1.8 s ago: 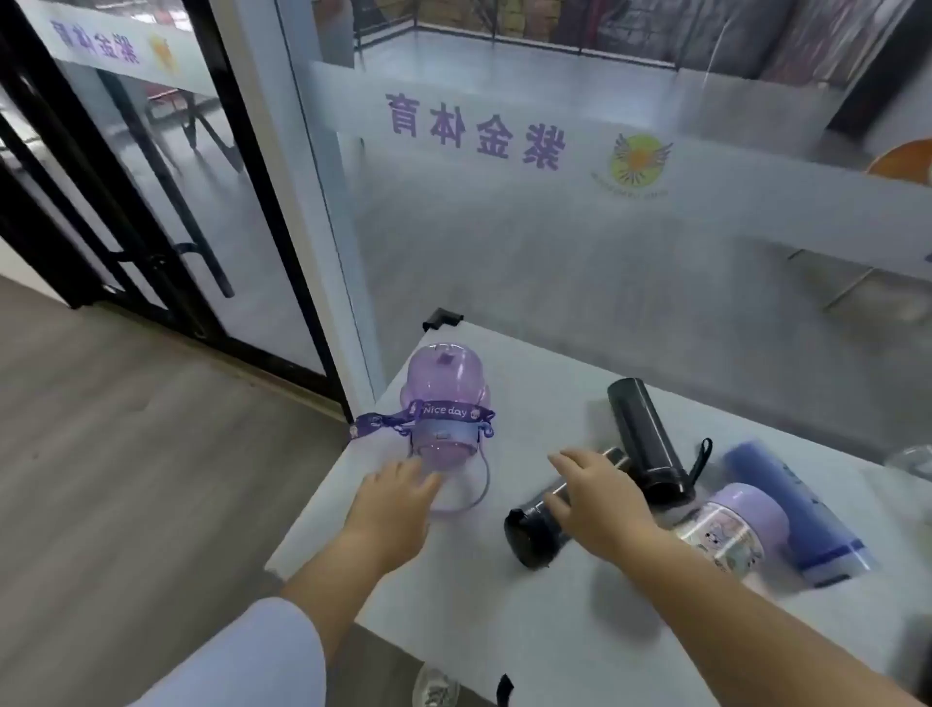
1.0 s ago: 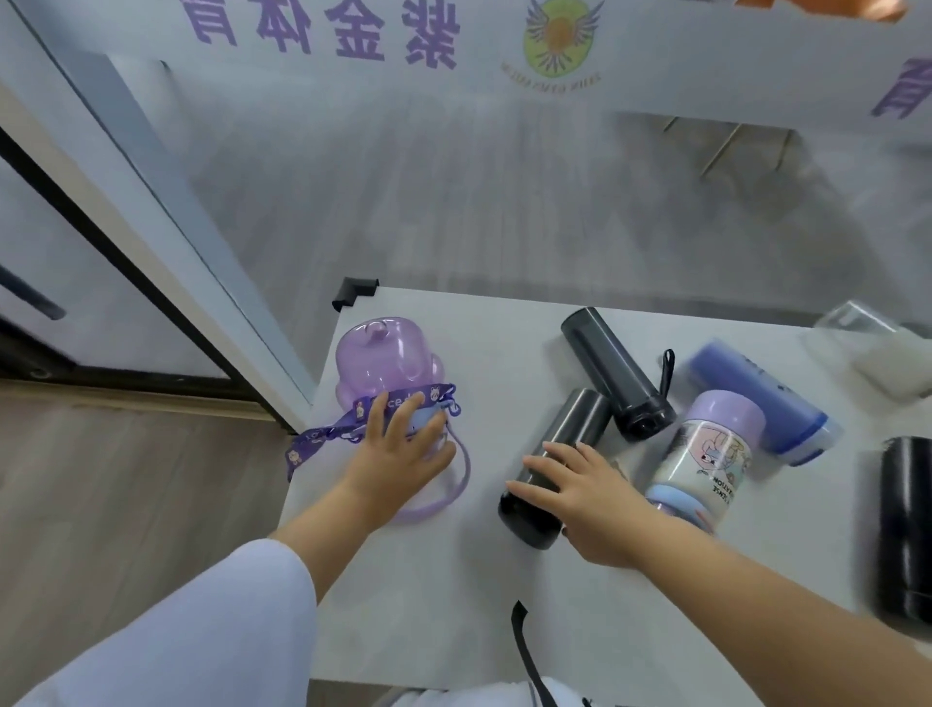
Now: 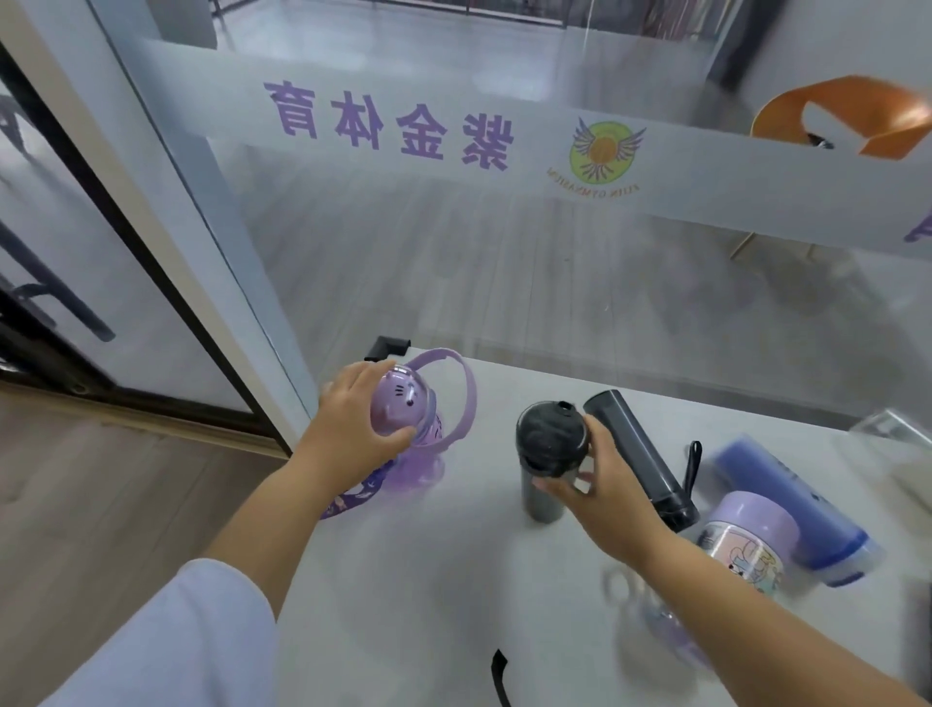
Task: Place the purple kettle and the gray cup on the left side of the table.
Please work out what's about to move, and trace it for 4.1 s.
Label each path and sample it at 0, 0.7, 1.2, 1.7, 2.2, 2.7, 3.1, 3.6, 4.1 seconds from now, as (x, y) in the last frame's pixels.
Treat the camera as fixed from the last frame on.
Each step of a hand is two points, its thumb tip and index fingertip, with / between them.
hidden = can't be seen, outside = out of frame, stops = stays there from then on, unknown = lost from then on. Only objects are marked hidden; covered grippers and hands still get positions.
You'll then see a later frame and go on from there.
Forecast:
purple kettle with strap: (408, 430) (405, 427) (373, 424) stops
dark bottle with wrist strap: (641, 456) (641, 456) (641, 456) (641, 456) (638, 453) (624, 482) (647, 494) (663, 458) (662, 454)
lilac cartoon bottle: (732, 561) (732, 561) (732, 561) (739, 573) (755, 592) (743, 598) (799, 586) (833, 573) (815, 572)
left hand: (416, 429)/(395, 359) (403, 430)/(388, 399) (523, 586)/(514, 561) (656, 560)/(649, 540) (704, 534)/(689, 497) (667, 577)/(666, 551) (689, 561)/(676, 510) (711, 460)/(686, 391) (707, 454)/(679, 391)
right hand: (534, 475)/(555, 416) (564, 495)/(578, 447) (716, 597)/(704, 559) (709, 650)/(694, 618) (790, 677)/(807, 613) (791, 703)/(819, 668) (865, 662)/(901, 598) (898, 617)/(875, 530) (852, 599)/(824, 500)

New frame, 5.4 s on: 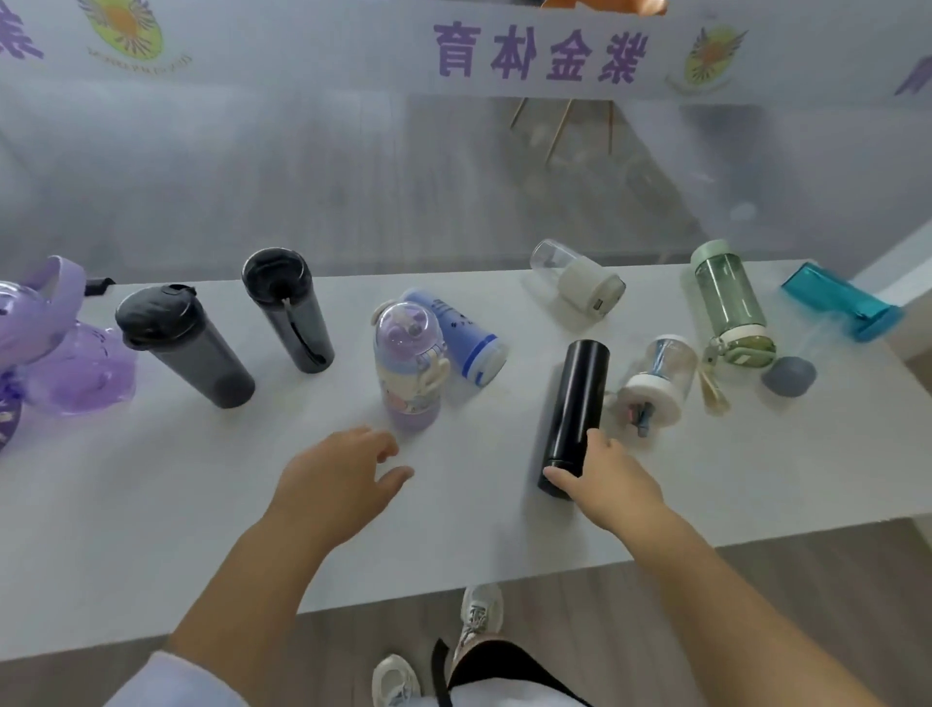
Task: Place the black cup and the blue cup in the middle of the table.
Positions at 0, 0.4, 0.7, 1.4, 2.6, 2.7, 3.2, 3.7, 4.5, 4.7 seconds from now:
blue cup with white lid: (459, 338) (459, 338) (459, 338) (461, 322) (465, 282) stops
black thermos: (575, 417) (577, 411) (592, 385) (617, 302) (577, 295) (567, 293) stops
clear straw cup with white lid: (658, 382) (658, 382) (658, 382) (658, 382) (658, 382) (658, 382) (658, 382) (658, 382) (680, 368) (676, 368)
left hand: (412, 458)/(398, 443) (503, 451)/(485, 436) (528, 425)/(510, 415) (528, 359)/(508, 318) (489, 276)/(468, 235) (483, 273)/(467, 231) (483, 267)/(467, 220) (505, 257)/(495, 253) (677, 365)/(641, 351) (695, 385)/(642, 358)
right hand: (547, 465)/(585, 449) (559, 468)/(608, 419) (604, 438)/(624, 388) (649, 281)/(649, 243) (587, 261)/(580, 223) (582, 259)/(575, 220) (564, 269)/(550, 219) (636, 263)/(629, 234) (679, 318)/(670, 296) (659, 306)/(655, 281)

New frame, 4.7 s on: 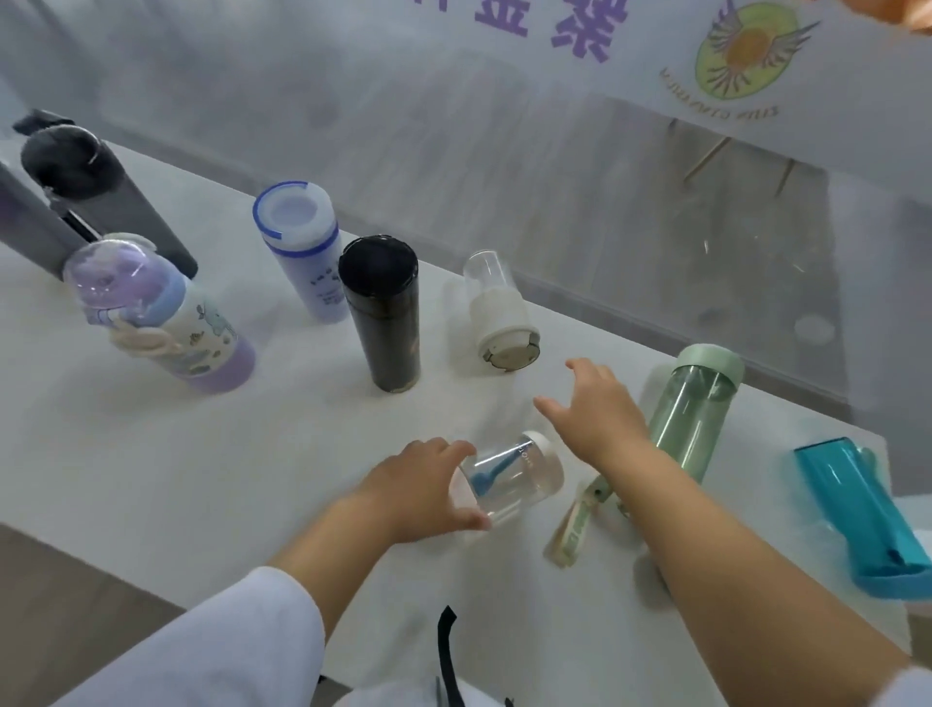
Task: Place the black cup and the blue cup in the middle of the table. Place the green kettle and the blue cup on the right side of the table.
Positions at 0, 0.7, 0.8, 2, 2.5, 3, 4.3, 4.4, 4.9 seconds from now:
clear straw cup with white lid: (505, 481) (459, 487) (456, 486) (354, 428) (354, 434) (325, 434) stops
clear cup with beige sleeve: (501, 311) (495, 310) (498, 318) (502, 373) (494, 376) (502, 373) stops
green bottle with strap: (692, 417) (692, 417) (692, 417) (692, 417) (692, 417) (692, 417) (689, 438) (689, 434) (679, 432)
clear bottle with gray cap: (712, 562) (712, 562) (712, 562) (712, 562) (712, 562) (712, 562) (736, 557) stops
left hand: (496, 516)/(480, 446) (441, 546)/(426, 450) (437, 543)/(421, 451) (364, 477)/(360, 391) (370, 484)/(362, 393) (417, 496)/(426, 442) (704, 513)/(634, 451) (703, 517)/(628, 471) (663, 508)/(624, 456)
right hand: (538, 394)/(569, 360) (483, 357)/(523, 325) (486, 366)/(525, 334) (468, 374)/(518, 322) (461, 375)/(509, 318) (533, 434)/(571, 388) (760, 598)/(745, 525) (749, 631)/(730, 549) (736, 592)/(752, 527)

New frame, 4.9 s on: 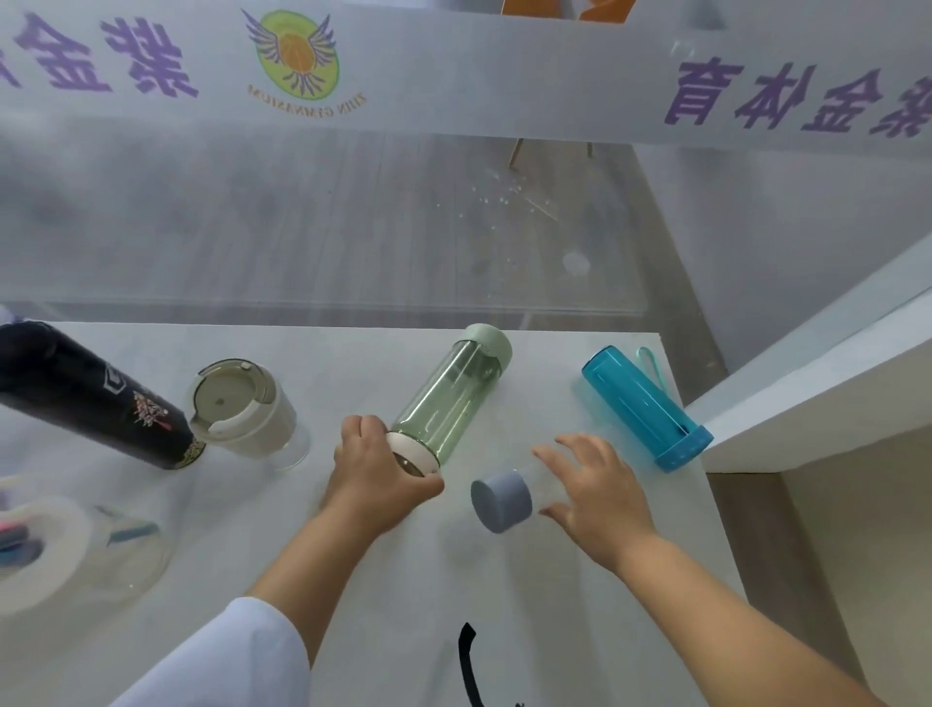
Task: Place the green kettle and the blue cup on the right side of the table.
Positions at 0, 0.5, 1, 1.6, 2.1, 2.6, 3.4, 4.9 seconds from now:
green bottle with strap: (449, 398) (427, 376) (453, 384) (460, 376) (459, 379) (452, 386) stops
clear bottle with gray cap: (533, 488) (528, 448) (539, 461) stops
teal bottle: (647, 408) (647, 408) (647, 408) (647, 408) (647, 408) (647, 408) (640, 406) (657, 444)
left hand: (439, 475)/(393, 441) (427, 388)/(392, 318) (483, 375)/(453, 283) (499, 358)/(465, 273) (486, 371)/(456, 280) (413, 471)/(400, 415) (522, 558)/(491, 530) (526, 553)/(492, 520)
right hand: (541, 522)/(539, 457) (502, 476)/(533, 409) (506, 492)/(538, 417) (511, 499)/(537, 432) (530, 505)/(559, 444) (568, 587)/(595, 525) (665, 473)/(704, 432) (644, 443)/(649, 364)

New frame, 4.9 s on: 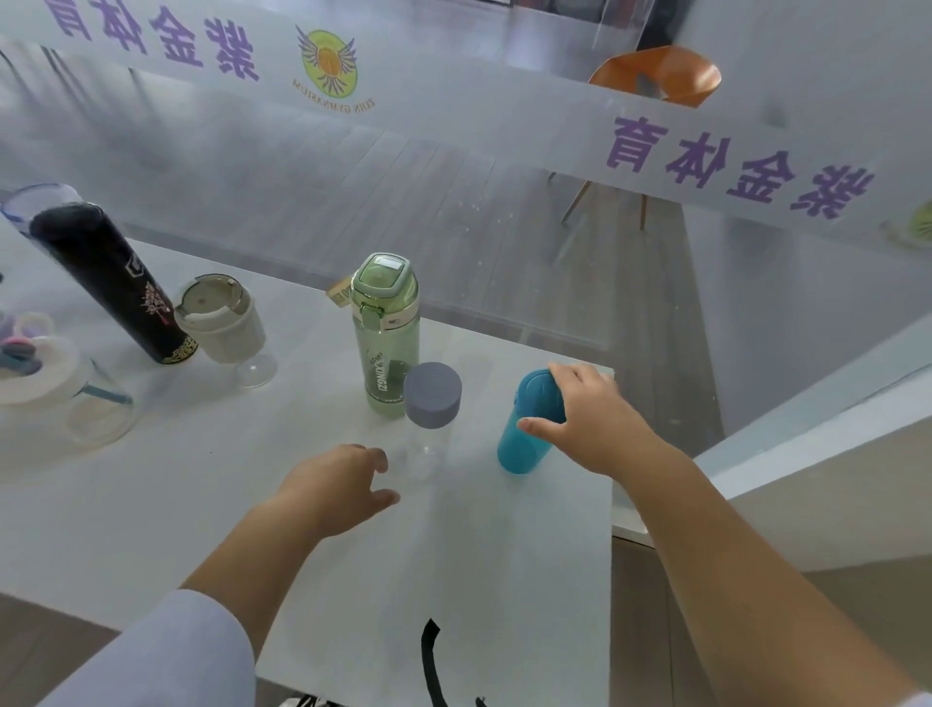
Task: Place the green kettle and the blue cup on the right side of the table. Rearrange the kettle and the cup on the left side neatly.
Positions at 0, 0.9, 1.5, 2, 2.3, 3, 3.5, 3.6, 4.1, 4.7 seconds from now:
teal bottle: (533, 421) (566, 421) stops
left hand: (400, 488)/(386, 461) outside outside outside outside outside outside outside outside outside
right hand: (518, 414)/(550, 357) (87, 317)/(142, 257) outside outside outside outside outside outside outside outside

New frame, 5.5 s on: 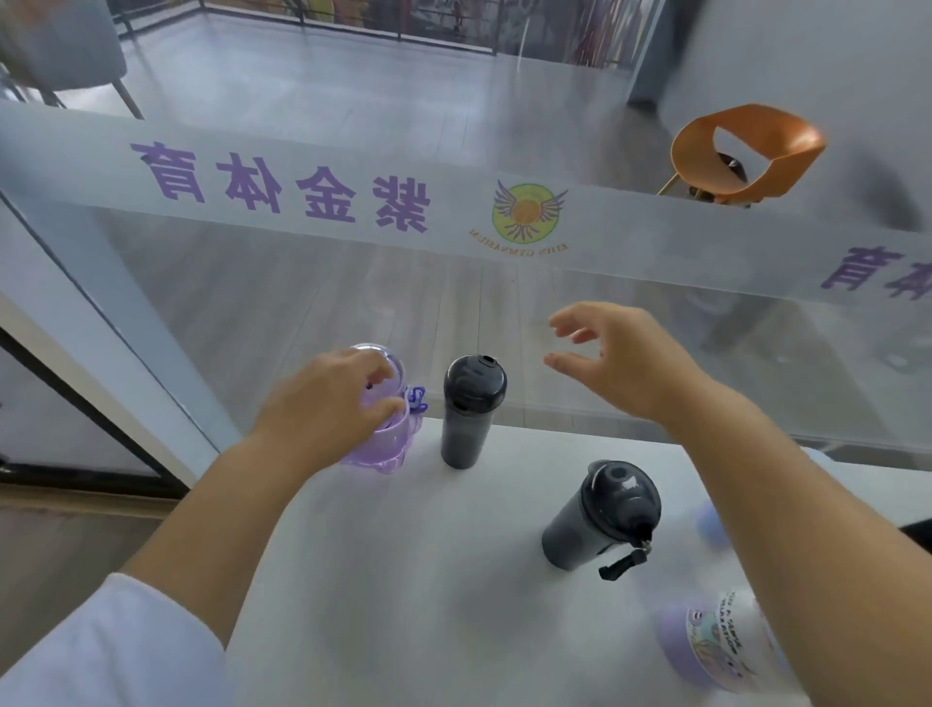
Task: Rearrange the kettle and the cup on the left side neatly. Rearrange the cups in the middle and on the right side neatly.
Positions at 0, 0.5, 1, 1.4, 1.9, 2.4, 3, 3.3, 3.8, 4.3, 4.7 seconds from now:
dark bottle with wrist strap: (601, 515) (601, 515) (609, 521) (575, 484) (554, 437) (554, 424) (557, 422) (560, 422) (555, 416) stops
lilac cartoon bottle: (728, 641) (728, 641) (740, 633) (717, 597) (665, 491) (648, 447) (643, 436) (650, 436) (658, 434) stops
blue cup with white lid: (735, 513) (735, 513) (735, 513) (735, 513) (735, 513) (735, 513) (735, 513) (735, 513) (735, 513) (735, 513) (771, 501)
black thermos: (917, 536) (917, 536) (917, 536) (917, 536) (917, 536) (917, 536) (917, 536) (917, 536) (917, 536) outside (915, 557)
left hand: (400, 400)/(387, 380) (615, 531)/(604, 447) (673, 555)/(647, 456) (612, 505)/(608, 427) (581, 446)/(590, 377) (581, 436)/(588, 363) (580, 435)/(577, 360) (588, 445)/(579, 355) (694, 501)/(686, 463) (856, 553)/(854, 474) (871, 536)/(835, 451)
right hand: (543, 351)/(542, 317) (746, 536)/(739, 468) (806, 671)/(764, 587) (784, 600)/(750, 552) (695, 472)/(687, 447) (670, 427)/(662, 404) (661, 410)/(667, 396) (664, 406)/(674, 372) (872, 518)/(854, 467) outside outside

